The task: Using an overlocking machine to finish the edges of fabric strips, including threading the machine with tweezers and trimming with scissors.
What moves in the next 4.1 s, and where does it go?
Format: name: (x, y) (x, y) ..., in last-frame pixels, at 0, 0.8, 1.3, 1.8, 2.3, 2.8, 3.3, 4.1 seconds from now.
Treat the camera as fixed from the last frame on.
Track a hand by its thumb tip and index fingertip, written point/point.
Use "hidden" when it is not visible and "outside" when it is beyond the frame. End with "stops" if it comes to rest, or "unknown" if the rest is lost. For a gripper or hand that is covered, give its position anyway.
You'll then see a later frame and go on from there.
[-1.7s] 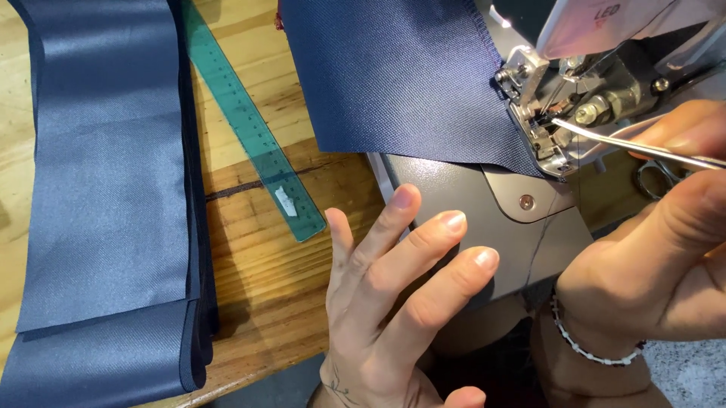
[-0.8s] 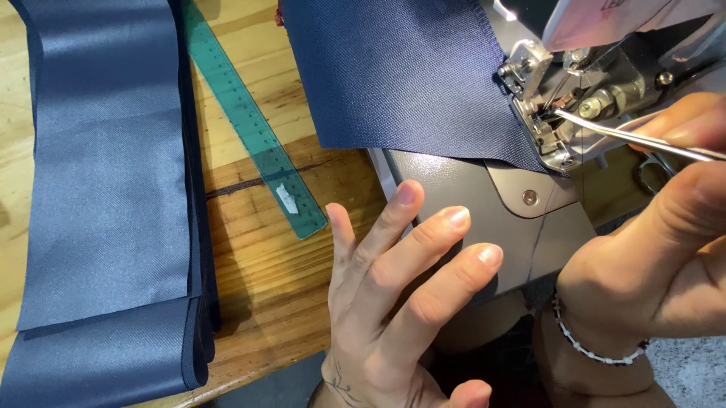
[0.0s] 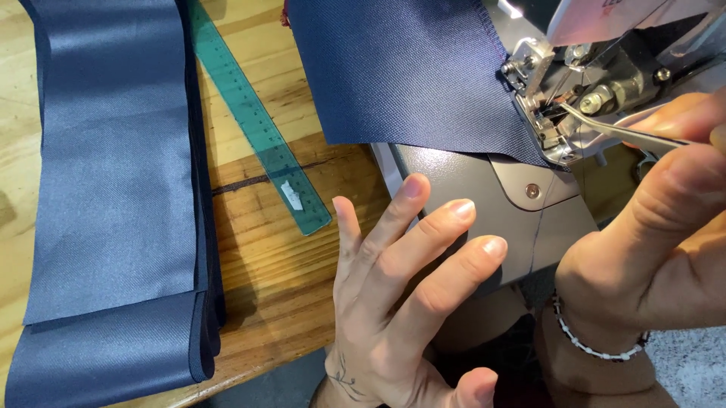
metal tweezers: (656, 141) (648, 134) (649, 134) (649, 137) (649, 141) (649, 138) (648, 133) (646, 123)
left hand: (488, 394)/(494, 249) (485, 390)/(495, 249) (481, 386)/(495, 248) (482, 387)/(496, 249) (478, 383)/(495, 249) (476, 386)/(493, 249) (474, 387)/(492, 250) (470, 388)/(490, 251)
right hand: (695, 200)/(675, 229) (692, 197)/(670, 228) (695, 197)/(675, 228) (694, 203)/(673, 237) (697, 206)/(674, 238) (706, 199)/(680, 231) (706, 202)/(678, 234) (709, 205)/(680, 236)

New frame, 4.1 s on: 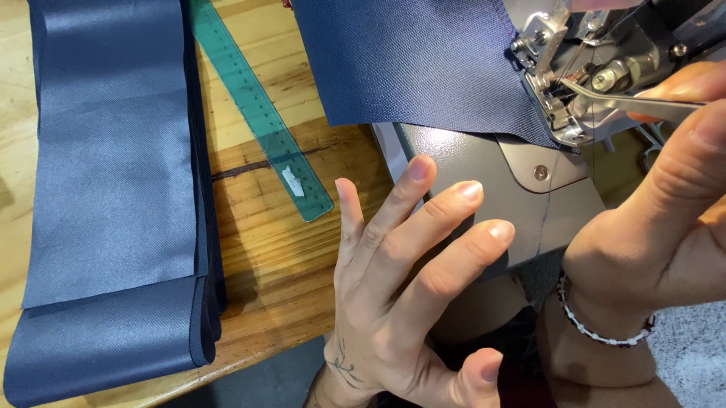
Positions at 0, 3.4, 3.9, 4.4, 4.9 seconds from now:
metal tweezers: (660, 108) outside (688, 34) (666, 34) (648, 35)
left hand: (488, 370)/(503, 234) (502, 348)/(494, 237) (503, 345)/(496, 239) (512, 342)/(496, 238) (511, 341)/(494, 237)
right hand: (724, 192)/(692, 224) outside outside unknown

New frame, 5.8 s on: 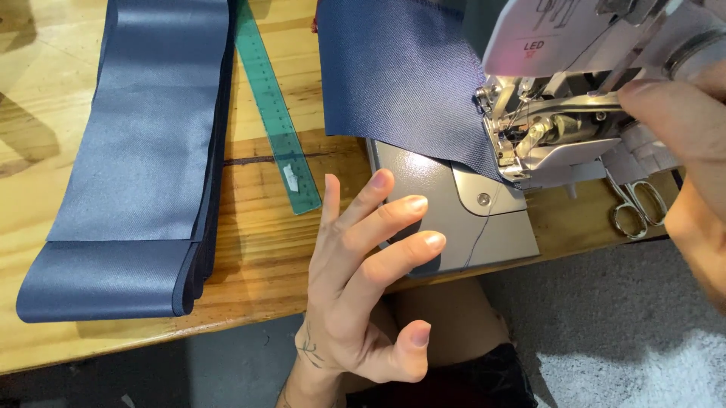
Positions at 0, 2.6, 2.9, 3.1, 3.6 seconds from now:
metal tweezers: (607, 103) hidden (637, 106) (612, 110) (621, 87)
left hand: (420, 324)/(436, 242) (435, 41)/(414, 64) (475, 64)/(498, 57) (478, 61)/(488, 64) (477, 55)/(462, 62)

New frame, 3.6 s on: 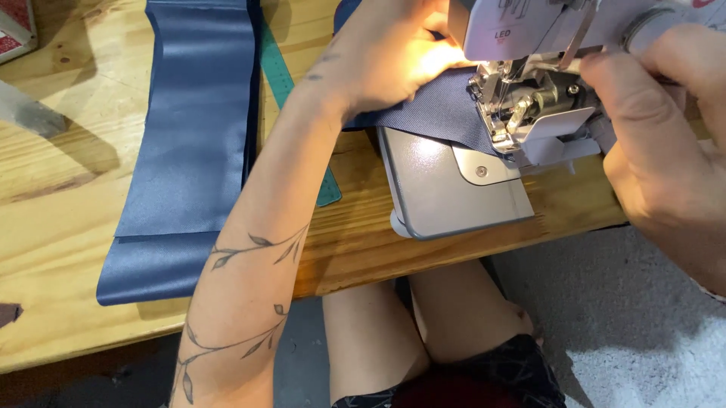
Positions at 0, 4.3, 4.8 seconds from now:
left hand: (460, 53)/(448, 60) (421, 81)/(397, 66) (413, 73)/(410, 63)

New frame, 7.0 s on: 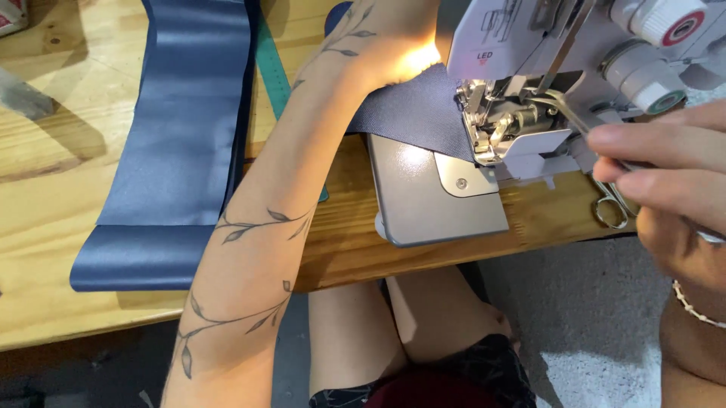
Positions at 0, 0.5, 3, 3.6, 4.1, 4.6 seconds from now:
metal tweezers: (590, 134) (535, 121) outside (633, 148) (646, 159) (646, 159)
left hand: (430, 70)/(430, 26) (470, 65)/outside (412, 52)/(389, 52) (361, 2)/(345, 9) outside outside/(465, 34)
right hand: (632, 179)/(636, 184) (604, 148)/(588, 159) outside (634, 148)/(637, 151) (674, 178)/(686, 180) (659, 252)/(659, 256)

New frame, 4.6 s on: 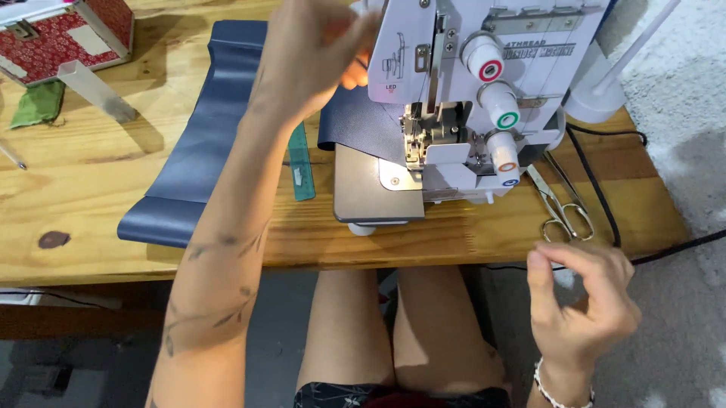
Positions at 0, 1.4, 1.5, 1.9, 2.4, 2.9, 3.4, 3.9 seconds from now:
single navy fabric strip with overlocked edge: (361, 122) (349, 82) (349, 78) (349, 66) (333, 63) (327, 133) (308, 151) (292, 164)
silver scissors: (552, 204) (552, 204) (552, 204) (552, 204) (552, 204) (558, 225) (563, 255) (468, 312)
left hand: (385, 16)/(372, 70) (373, 166)/(389, 131) (374, 165)/(388, 128) (373, 152)/(387, 118) (360, 115)/(358, 111) (346, 91)/(348, 93) (291, 93)/(296, 92) (251, 113)/(247, 105)
right hand: (541, 246)/(544, 251) (480, 230)/(482, 234) (479, 230)/(481, 233) (495, 238)/(499, 240) (573, 226)/(589, 229) (572, 251)/(585, 240) (576, 288)/(592, 283) (466, 331)/(449, 335)

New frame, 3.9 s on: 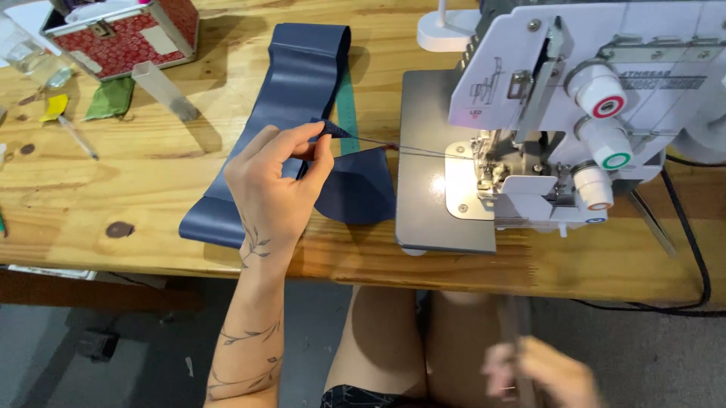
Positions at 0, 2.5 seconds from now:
single navy fabric strip with overlocked edge: (354, 181) (296, 223)
left hand: (321, 131)/(320, 124) (211, 227)/(218, 205)

